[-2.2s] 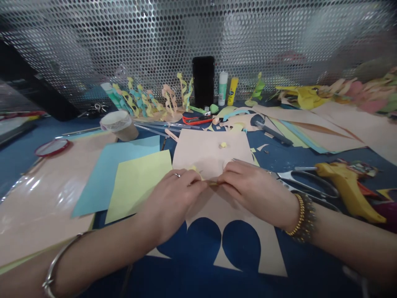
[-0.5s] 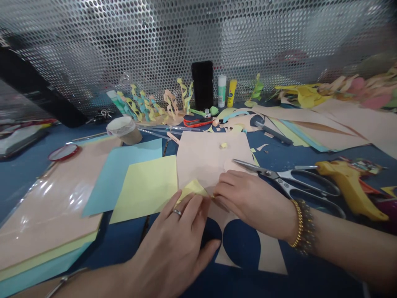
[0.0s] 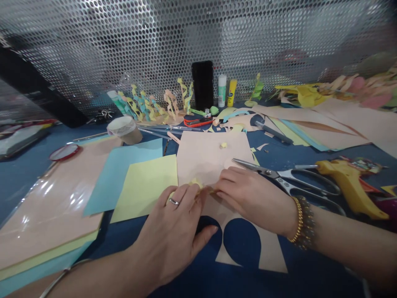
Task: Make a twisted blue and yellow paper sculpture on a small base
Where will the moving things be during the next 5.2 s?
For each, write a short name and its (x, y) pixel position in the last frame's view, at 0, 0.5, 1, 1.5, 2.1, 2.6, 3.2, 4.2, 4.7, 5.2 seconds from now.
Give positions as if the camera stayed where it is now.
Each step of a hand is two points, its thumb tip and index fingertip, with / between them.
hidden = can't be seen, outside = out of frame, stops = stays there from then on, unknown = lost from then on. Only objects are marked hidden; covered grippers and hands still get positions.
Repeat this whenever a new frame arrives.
yellow paper rolled into a thin tube: (195, 185) (197, 188) (194, 184) (207, 185) (210, 184) (226, 192) (233, 181) (221, 164) (224, 158) (226, 156)
left hand: (212, 222)/(207, 193) (213, 230)/(209, 193) (213, 230)/(208, 198) (194, 199)/(206, 184) (202, 182)/(209, 168) (221, 196)/(232, 179) (236, 190)/(225, 157) (216, 166)/(210, 141) unknown
right hand: (218, 194)/(215, 196) (219, 195)/(214, 196) (220, 193)/(215, 193) (221, 189)/(217, 191) (219, 180)/(221, 182) (232, 182)/(237, 188) (232, 177)/(226, 184) (224, 181)/(225, 193) (227, 176)/(230, 187) (229, 171)/(231, 185)

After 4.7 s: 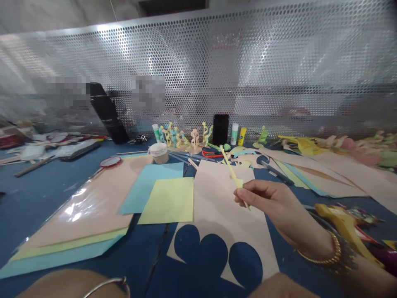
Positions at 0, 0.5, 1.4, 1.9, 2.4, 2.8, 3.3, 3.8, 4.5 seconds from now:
yellow paper rolled into a thin tube: (236, 180) (238, 179) (225, 170) (226, 173) (227, 176) (235, 196) (236, 197) (237, 199) (239, 194)

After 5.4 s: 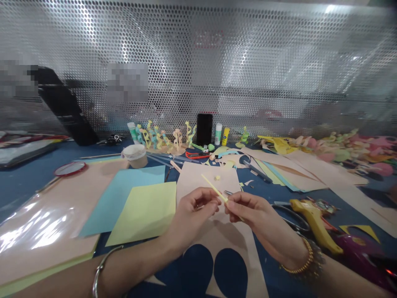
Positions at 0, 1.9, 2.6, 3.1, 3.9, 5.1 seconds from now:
yellow paper rolled into a thin tube: (223, 199) (232, 191) (223, 201) (231, 216) (222, 205) (219, 200)
left hand: (220, 202)/(221, 198) (196, 193)/(204, 205) (223, 201)/(222, 206) (234, 213)/(237, 216) (227, 209)/(226, 207) (223, 203)/(223, 200)
right hand: (226, 202)/(227, 210) (233, 196)/(234, 198) (225, 205)/(225, 212) (229, 202)/(220, 204) (240, 188)/(241, 174) (227, 200)/(226, 203)

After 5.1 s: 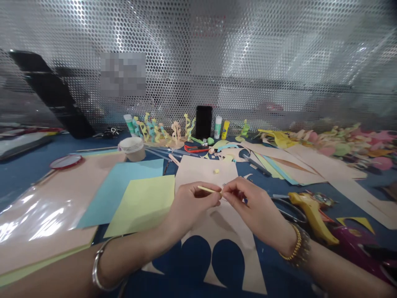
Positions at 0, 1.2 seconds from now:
left hand: (221, 196)/(221, 193) (216, 182)/(216, 183)
right hand: (225, 193)/(224, 196) (233, 189)/(226, 184)

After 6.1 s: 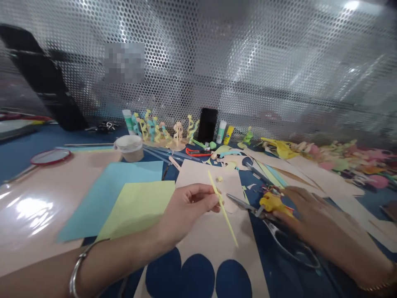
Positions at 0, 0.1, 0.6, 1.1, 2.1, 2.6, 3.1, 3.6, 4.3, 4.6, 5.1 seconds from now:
yellow paper rolled into a thin tube: (221, 205) (229, 212) (247, 229) (245, 229) (244, 232) stops
yellow hot glue gun: (275, 204) (279, 211) (287, 213) stops
left hand: (221, 196)/(221, 198) (228, 203)/(229, 205) (243, 223)/(243, 223) (240, 221)/(240, 223) (236, 216)/(234, 224) stops
right hand: (273, 211)/(276, 197) (266, 215)/(262, 198) (249, 239)/(244, 225) (247, 241)/(234, 219) (246, 240)/(234, 219) (247, 238)/(238, 227) (247, 238)/(241, 229) (247, 240)/(240, 228) (247, 240)/(240, 228) (246, 238)/(240, 228) (258, 230)/(248, 224)

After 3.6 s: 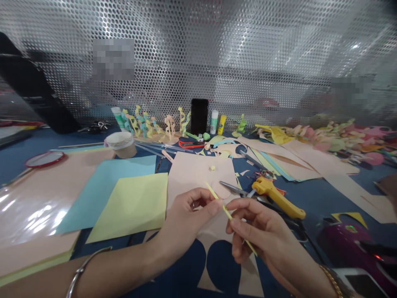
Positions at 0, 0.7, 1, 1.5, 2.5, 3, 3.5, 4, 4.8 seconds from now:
yellow paper rolled into a thin tube: (229, 216) (229, 216) (229, 217) (228, 216) (233, 222) (236, 231) (236, 232) (235, 232) (232, 226)
left hand: (221, 200)/(218, 210) (221, 199)/(218, 209) (221, 200)/(217, 210) (221, 199)/(219, 210) (226, 206)/(225, 214) (232, 216)/(230, 223) (233, 219)/(229, 224) (234, 220)/(231, 225) (229, 210)/(225, 219)
right hand: (230, 220)/(225, 210) (230, 219)/(225, 210) (230, 219)/(225, 210) (240, 210)/(233, 206) (237, 209)/(241, 219) (233, 221)/(241, 224) (232, 225)/(243, 226) (233, 229)/(244, 225) (245, 204)/(252, 224)

